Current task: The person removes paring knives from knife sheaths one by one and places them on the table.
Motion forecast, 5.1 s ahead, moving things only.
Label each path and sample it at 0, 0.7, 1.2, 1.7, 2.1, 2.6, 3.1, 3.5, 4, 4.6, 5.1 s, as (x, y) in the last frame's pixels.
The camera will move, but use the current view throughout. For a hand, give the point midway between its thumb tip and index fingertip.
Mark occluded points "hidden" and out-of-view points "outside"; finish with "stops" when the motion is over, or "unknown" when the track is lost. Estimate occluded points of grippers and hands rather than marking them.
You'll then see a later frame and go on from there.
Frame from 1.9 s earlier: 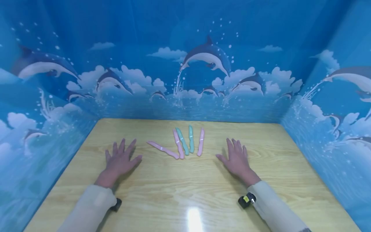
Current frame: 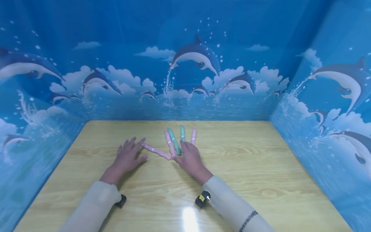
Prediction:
pink paring knife: (160, 153) (160, 153) (160, 153) (160, 153) (158, 153) (158, 154) (162, 155) (170, 153) (179, 157) (182, 163) (183, 164)
pink knife sheath: (148, 147) (148, 147) (148, 147) (148, 147) (150, 149) (149, 151) (152, 153) (160, 153) (168, 158) (171, 164) (172, 165)
left hand: (144, 148) (150, 148) (149, 150) (149, 150) (149, 150) (147, 150) (150, 153) (158, 154) (166, 160) (169, 165) (170, 165)
right hand: (176, 149) (162, 155) (160, 158) (160, 159) (161, 158) (162, 158) (166, 154) (174, 154) (184, 157) (188, 164) (189, 163)

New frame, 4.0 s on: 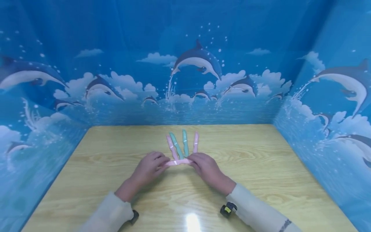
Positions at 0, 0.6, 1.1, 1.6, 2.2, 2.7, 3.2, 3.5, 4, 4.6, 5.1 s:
pink paring knife: (181, 162) (184, 168) (185, 169) (185, 169) stops
pink knife sheath: (171, 164) (174, 170) stops
left hand: (169, 165) (172, 170) (172, 170) (171, 171) stops
right hand: (187, 162) (191, 169) (191, 168) (190, 169) (190, 171) (191, 170) (191, 170) (191, 171) stops

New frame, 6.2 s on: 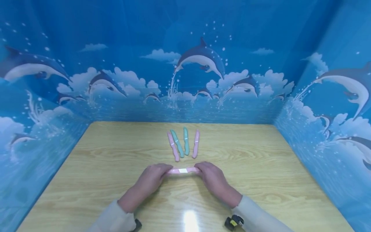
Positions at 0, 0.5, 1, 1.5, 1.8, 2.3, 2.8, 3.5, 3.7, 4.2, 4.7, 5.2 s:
pink knife sheath: (173, 171) (172, 171) (172, 170) (170, 170) (170, 170) (168, 170) (166, 169) (166, 170) (165, 169) (163, 164) (161, 165) (159, 165)

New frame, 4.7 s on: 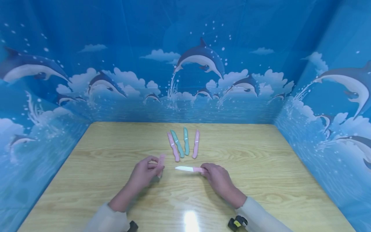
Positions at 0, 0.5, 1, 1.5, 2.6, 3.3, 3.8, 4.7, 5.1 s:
pink paring knife: (194, 169) (194, 169) (194, 168) (194, 168) (195, 164) (192, 163) (182, 161) (162, 157) (155, 154)
pink knife sheath: (161, 165) (159, 165) (160, 166) (161, 167) (162, 168) (161, 169) (159, 166) (147, 161) (140, 160)
left hand: (161, 164) (160, 164) (160, 165) (162, 166) (163, 168) (162, 167) (159, 162) (145, 157) (138, 156)
right hand: (201, 172) (201, 172) (201, 171) (198, 174) (194, 175) (192, 174) (180, 171) (158, 166) (151, 163)

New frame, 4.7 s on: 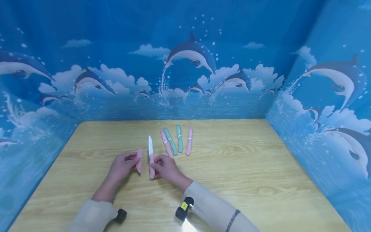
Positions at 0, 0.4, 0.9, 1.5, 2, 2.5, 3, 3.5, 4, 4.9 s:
pink paring knife: (151, 157) (145, 155) (145, 154) (146, 158) (142, 157) (140, 156) (135, 154) stops
pink knife sheath: (139, 160) (132, 159) (130, 159) (128, 161) stops
left hand: (137, 156) (130, 155) (127, 156) (124, 158) (122, 156) (123, 156) (121, 154) (132, 146) (148, 143) (161, 141)
right hand: (151, 165) (143, 162) (138, 162) (135, 164) (134, 162) (134, 163) (137, 158) (145, 153) (163, 147) (167, 147)

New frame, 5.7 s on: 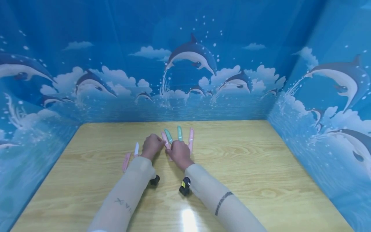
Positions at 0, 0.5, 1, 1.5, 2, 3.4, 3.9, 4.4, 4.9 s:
pink paring knife with sheath: (168, 145) (167, 146) (167, 147) (166, 145) (167, 145) (175, 169) (174, 171) (172, 177) (171, 179)
left hand: (162, 144) (162, 145) (163, 146) (161, 145) (163, 143) (173, 166) (173, 165) (172, 157) (171, 157)
right hand: (167, 152) (167, 152) (166, 153) (166, 152) (167, 152) (174, 179) (172, 180) (170, 187) (169, 189)

